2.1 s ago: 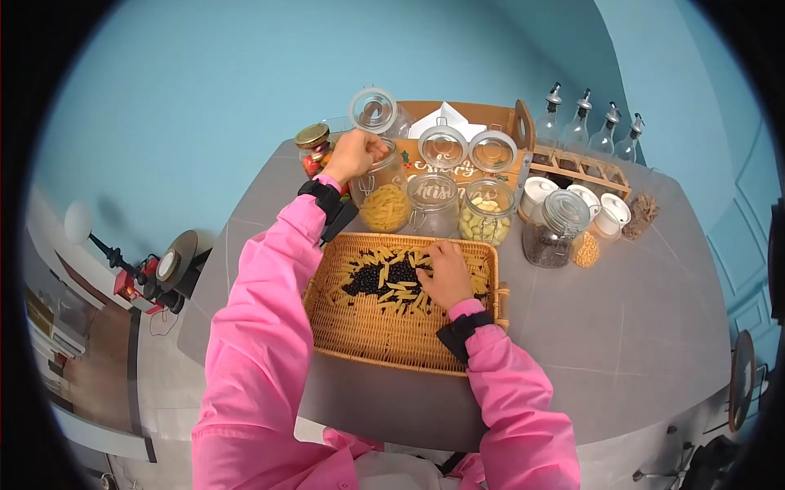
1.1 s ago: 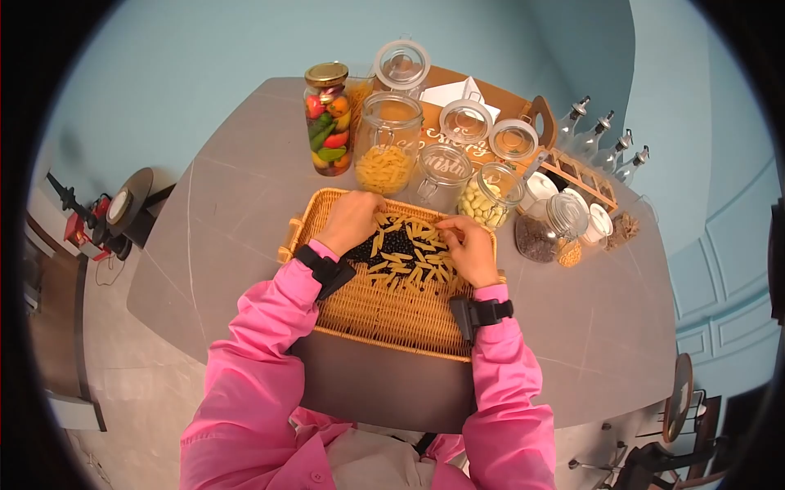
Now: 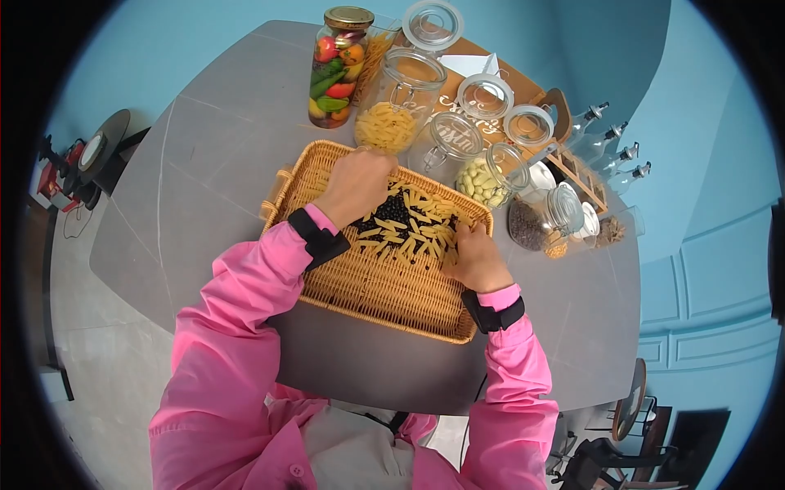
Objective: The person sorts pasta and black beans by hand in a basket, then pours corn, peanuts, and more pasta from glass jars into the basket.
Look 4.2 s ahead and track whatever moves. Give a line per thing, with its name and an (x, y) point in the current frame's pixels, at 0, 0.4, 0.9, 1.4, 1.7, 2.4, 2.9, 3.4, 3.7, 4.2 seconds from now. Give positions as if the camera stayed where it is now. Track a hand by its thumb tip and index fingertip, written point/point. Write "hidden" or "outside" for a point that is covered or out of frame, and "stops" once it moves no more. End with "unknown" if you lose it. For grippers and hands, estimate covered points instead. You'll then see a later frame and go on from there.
handful of penne pasta: hidden hidden hidden (414, 230) (410, 231) (411, 213) (412, 208) stops
left hand: (380, 174)/(386, 172) (383, 178)/(388, 177) (386, 184)/(393, 181) (389, 249)/(421, 194) (382, 261)/(423, 204) (396, 222)/(416, 200) (402, 218)/(418, 198) (404, 215)/(418, 197) stops
right hand: (449, 267)/(463, 234) (442, 258)/(456, 223) (413, 231)/(422, 202) (431, 277)/(449, 224) (416, 270)/(434, 219) (415, 229)/(425, 208) (413, 223)/(427, 202) (413, 221)/(430, 203) (413, 219)/(431, 202) (416, 215)/(432, 199)

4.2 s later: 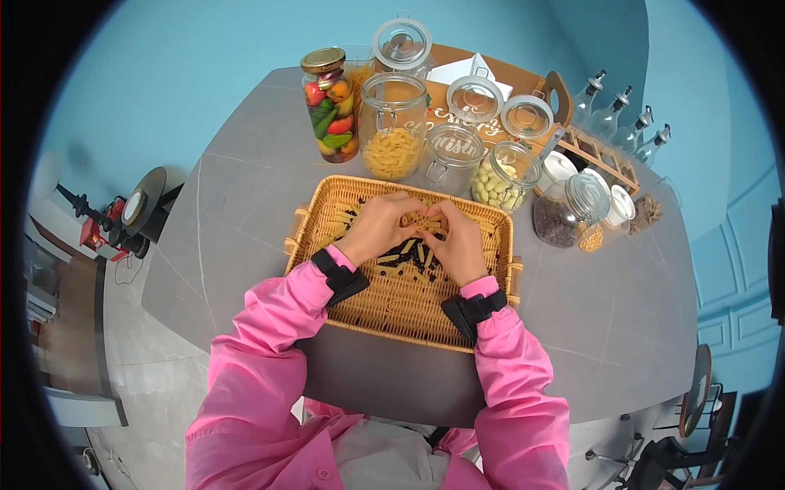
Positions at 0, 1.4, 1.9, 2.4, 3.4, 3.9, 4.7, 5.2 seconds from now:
handful of penne pasta: (424, 224) (434, 226) (403, 147) (401, 89) hidden hidden hidden hidden
handful of penne pasta: hidden hidden (447, 229) (448, 229) (450, 231) (448, 225) (426, 244) (422, 238)
left hand: (413, 227)/(422, 210) (428, 226)/(435, 216) (413, 149)/(418, 139) (401, 91)/(405, 84) (410, 107)/(425, 105) (438, 202)/(455, 235) (424, 209)/(444, 215) (422, 202)/(445, 213)
right hand: (424, 231)/(436, 213) (451, 205)/(434, 209) (453, 204)/(445, 221) (454, 204)/(447, 224) (453, 205)/(448, 224) (462, 193)/(451, 213) (429, 214)/(420, 218) (434, 211)/(421, 217)

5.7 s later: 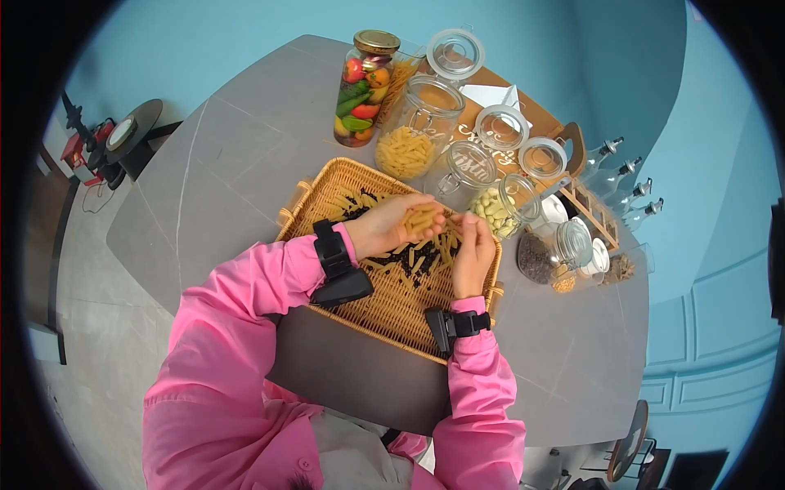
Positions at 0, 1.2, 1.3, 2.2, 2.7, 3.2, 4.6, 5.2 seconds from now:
handful of penne pasta: (421, 219) (449, 98) hidden hidden hidden hidden hidden hidden
left hand: (429, 196)/(441, 210) (457, 102)/(447, 95) (452, 104)/(448, 97) (441, 99)/(447, 105) (442, 93)/(445, 93) (324, 244)/(327, 214) (378, 200)/(384, 191) (364, 210)/(374, 194)

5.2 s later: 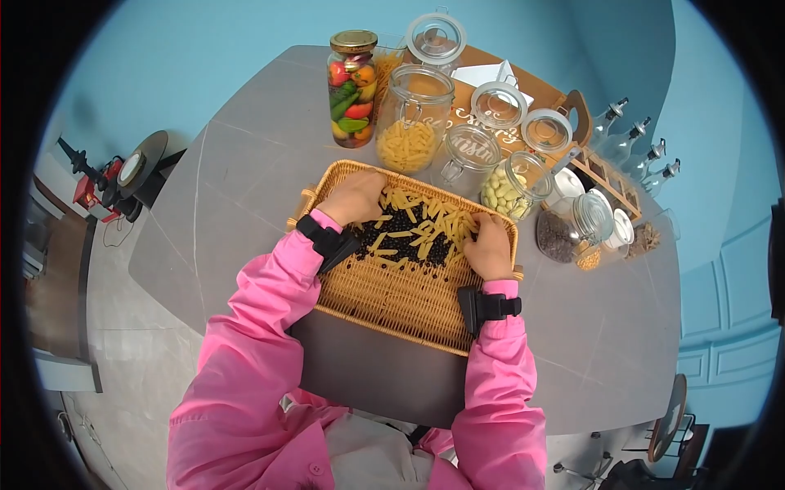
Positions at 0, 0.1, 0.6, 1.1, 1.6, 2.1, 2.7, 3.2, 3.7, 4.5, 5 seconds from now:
handful of penne pasta: hidden hidden (431, 217) (431, 218) (432, 219) (433, 218) (436, 216) (437, 214) (407, 192) (421, 146) (425, 84)
left hand: (371, 208)/(379, 192) (377, 211)/(385, 191) (408, 236)/(423, 194) (419, 235)/(431, 199) (420, 228)/(427, 205) (422, 223)/(428, 206) (430, 221)/(435, 204) (430, 217)/(435, 210) (425, 199)/(428, 194) (436, 152)/(444, 143) (423, 89)/(431, 87)
right hand: (471, 240)/(476, 219) (466, 238)/(470, 214) (442, 240)/(451, 202) (433, 237)/(442, 203) (434, 231)/(442, 206) (434, 230)/(442, 211) (434, 226)/(446, 210) (435, 221)/(443, 209) (444, 218)/(448, 212) (446, 225)/(451, 219) (447, 227)/(453, 221)

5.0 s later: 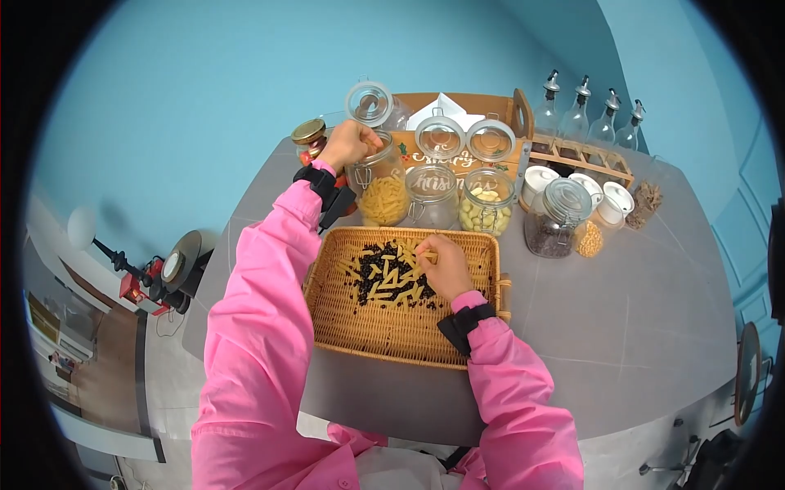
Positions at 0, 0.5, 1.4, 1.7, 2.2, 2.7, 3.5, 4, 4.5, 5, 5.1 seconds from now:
few pieces of penne pasta: hidden hidden hidden hidden hidden hidden (356, 249) (347, 185) (350, 149) hidden hidden
left hand: (371, 151)/(377, 147) (381, 147)/(383, 147) (346, 244)/(352, 239) (347, 248)/(350, 245) (355, 252)/(362, 239) (359, 254)/(367, 245) (363, 248)/(365, 240) (351, 190)/(351, 180) (355, 154)/(355, 145) (358, 167)/(366, 156) (372, 200)/(381, 193)
right hand: (423, 258)/(425, 251) (422, 258)/(423, 251) (421, 260)/(421, 253) (420, 264)/(418, 249) (421, 264)/(415, 244) (421, 263)/(415, 244) (425, 263)/(420, 244) (417, 270)/(442, 242) (416, 275)/(434, 246) (422, 270)/(433, 248) (421, 269)/(431, 247)

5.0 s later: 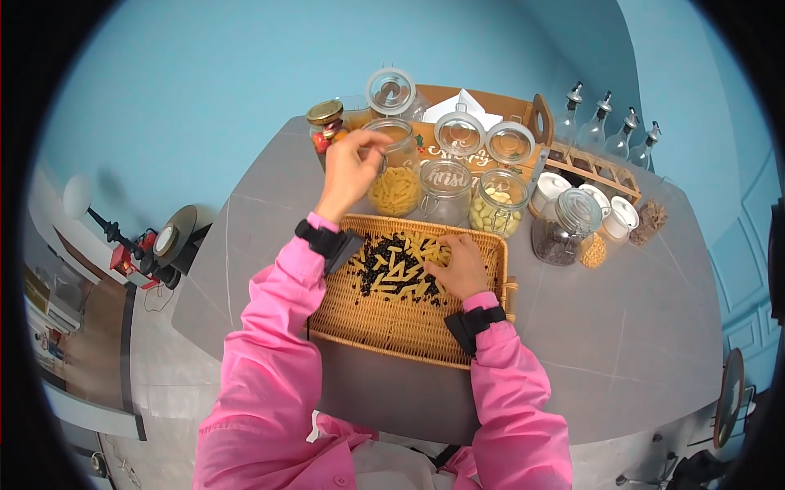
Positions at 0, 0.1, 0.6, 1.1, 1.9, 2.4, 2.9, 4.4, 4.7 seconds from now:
handful of penne pasta: hidden hidden (430, 253) (429, 257) (428, 250) (427, 247) (425, 242) (415, 232) (387, 179)
left hand: (378, 154)/(387, 144) (389, 190)/(398, 183) (414, 268)/(418, 229) (417, 266)/(428, 236) (423, 263)/(433, 230) (422, 257)/(431, 229) (420, 250)/(426, 231) (413, 236)/(418, 225) (392, 185)/(396, 172)
right hand: (430, 266)/(442, 244) (429, 265)/(441, 243) (430, 282)/(458, 244) (427, 274)/(437, 243) (430, 261)/(433, 242) (426, 260)/(427, 242) (427, 254)/(427, 240) (439, 237)/(429, 240) (443, 232)/(441, 248)

